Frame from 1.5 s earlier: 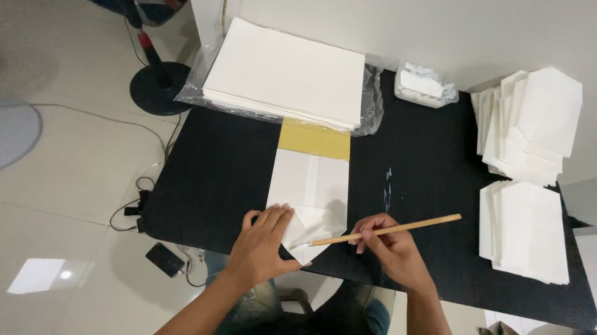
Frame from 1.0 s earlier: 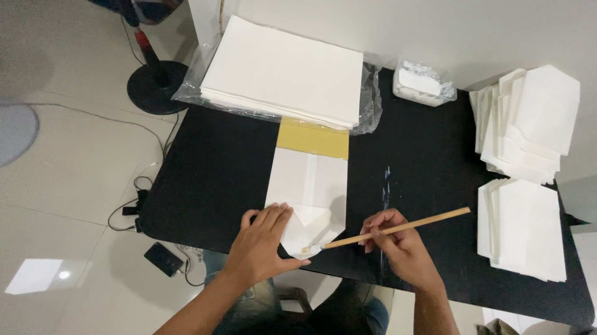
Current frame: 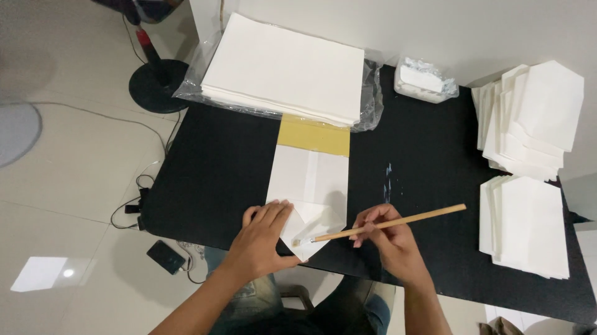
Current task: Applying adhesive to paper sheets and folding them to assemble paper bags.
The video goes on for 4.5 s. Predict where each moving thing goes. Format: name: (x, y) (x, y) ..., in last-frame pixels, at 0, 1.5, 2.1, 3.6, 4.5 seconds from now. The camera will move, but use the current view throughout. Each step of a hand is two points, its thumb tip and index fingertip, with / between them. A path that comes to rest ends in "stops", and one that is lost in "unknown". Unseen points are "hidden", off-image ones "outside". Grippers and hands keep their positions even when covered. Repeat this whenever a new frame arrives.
long wooden glue stick: (381, 225) (382, 234) (388, 238) (391, 247) (392, 253)
left hand: (302, 260)/(292, 207) (305, 267)/(293, 208) (302, 272)/(294, 210) stops
right hand: (366, 224)/(366, 221) (370, 231)/(369, 233) (373, 238)/(373, 237) (373, 247)/(372, 245) (369, 252)/(372, 248)

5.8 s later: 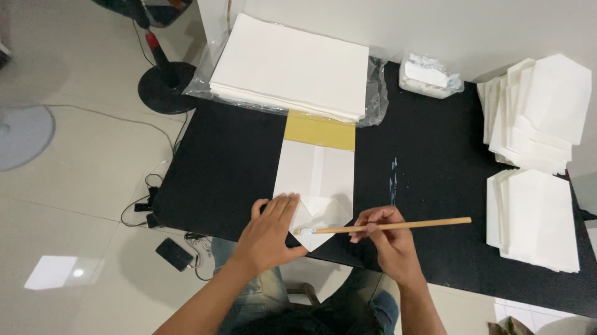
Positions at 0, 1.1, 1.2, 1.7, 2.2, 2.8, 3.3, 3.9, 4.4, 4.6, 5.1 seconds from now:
long wooden glue stick: (383, 226) (377, 221) (382, 221) (413, 228) (398, 222) (384, 223) (392, 225) (397, 223) (396, 224) (389, 224) (421, 200)
right hand: (370, 223)/(368, 222) (360, 219)/(359, 217) (366, 218)/(363, 217) (387, 224)/(383, 221) (377, 219)/(374, 217) (367, 221)/(363, 218) (373, 221)/(371, 219) (379, 218)/(378, 217) (381, 219)/(381, 216) (375, 220)/(373, 218) (408, 196)/(406, 194)

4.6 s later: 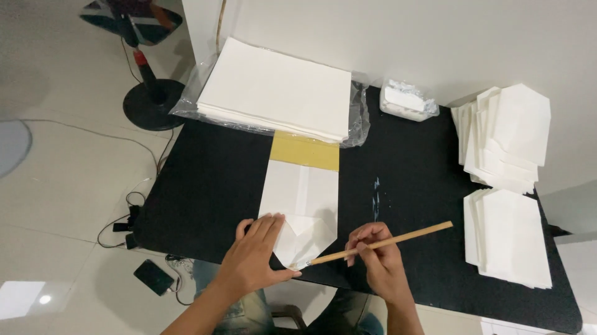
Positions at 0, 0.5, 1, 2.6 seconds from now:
long wooden glue stick: (372, 246) (402, 221) (447, 138) (424, 114)
left hand: (298, 274)/(283, 218) (294, 263)/(282, 214) (298, 250)/(279, 211) (288, 259)/(294, 239)
right hand: (359, 241)/(357, 239) (390, 217)/(388, 215) (434, 125)/(431, 122) (327, 226)/(330, 203)

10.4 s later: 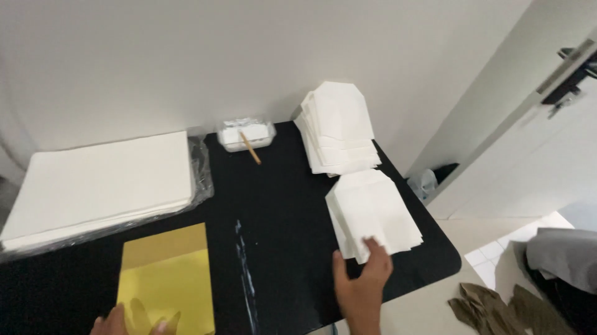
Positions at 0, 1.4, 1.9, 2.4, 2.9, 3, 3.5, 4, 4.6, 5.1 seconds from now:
folded white paper bag: (375, 212) (395, 196) stops
yellow cardboard template: (166, 288) outside (84, 330) (90, 317) (63, 313) (64, 316) (63, 318) (52, 308) stops
left hand: (165, 320)/(119, 306) (127, 334)/(126, 296) (136, 307)/(128, 271) (134, 308)/(126, 268) (136, 298)/(127, 261) (136, 298)/(127, 262) (140, 297)/(122, 265) (140, 293)/(122, 263) (140, 289)/(125, 261) (130, 284)/(115, 258)
right hand: (339, 255)/(366, 239) (166, 317)/(188, 276) (177, 283)/(193, 248) (179, 278)/(202, 258) (170, 202)/(166, 190) (173, 199)/(166, 191) (185, 194)/(168, 189) (182, 198)/(165, 189) (170, 197)/(169, 190) (172, 190)/(168, 182)

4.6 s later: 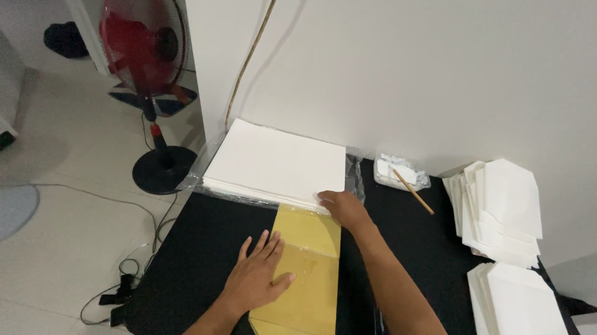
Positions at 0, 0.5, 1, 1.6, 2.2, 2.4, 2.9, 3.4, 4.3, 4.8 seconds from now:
yellow cardboard template: (302, 274) (302, 274) (302, 274) (302, 274) (302, 274) (302, 274) (302, 274) (302, 274) (296, 268) (293, 285)
flat white paper sheet: (279, 161) (280, 161) (278, 162) (279, 159) (279, 159) (278, 159) (271, 170) (219, 284) (177, 319) (216, 309)
left hand: (293, 275)/(282, 242) (291, 267)/(279, 236) (277, 257)/(273, 233) (278, 262)/(273, 251) (279, 261)/(273, 254) (279, 260)/(273, 255) (271, 254)/(265, 228) (210, 333)/(221, 322) outside outside
right hand: (322, 203)/(320, 195) (326, 197)/(323, 189) (324, 202)/(326, 193) (320, 197)/(325, 195) (319, 197)/(322, 198) (320, 193)/(323, 193) (320, 216)/(319, 209) outside/(318, 318) (341, 273)/(335, 270) (312, 315)/(310, 311)

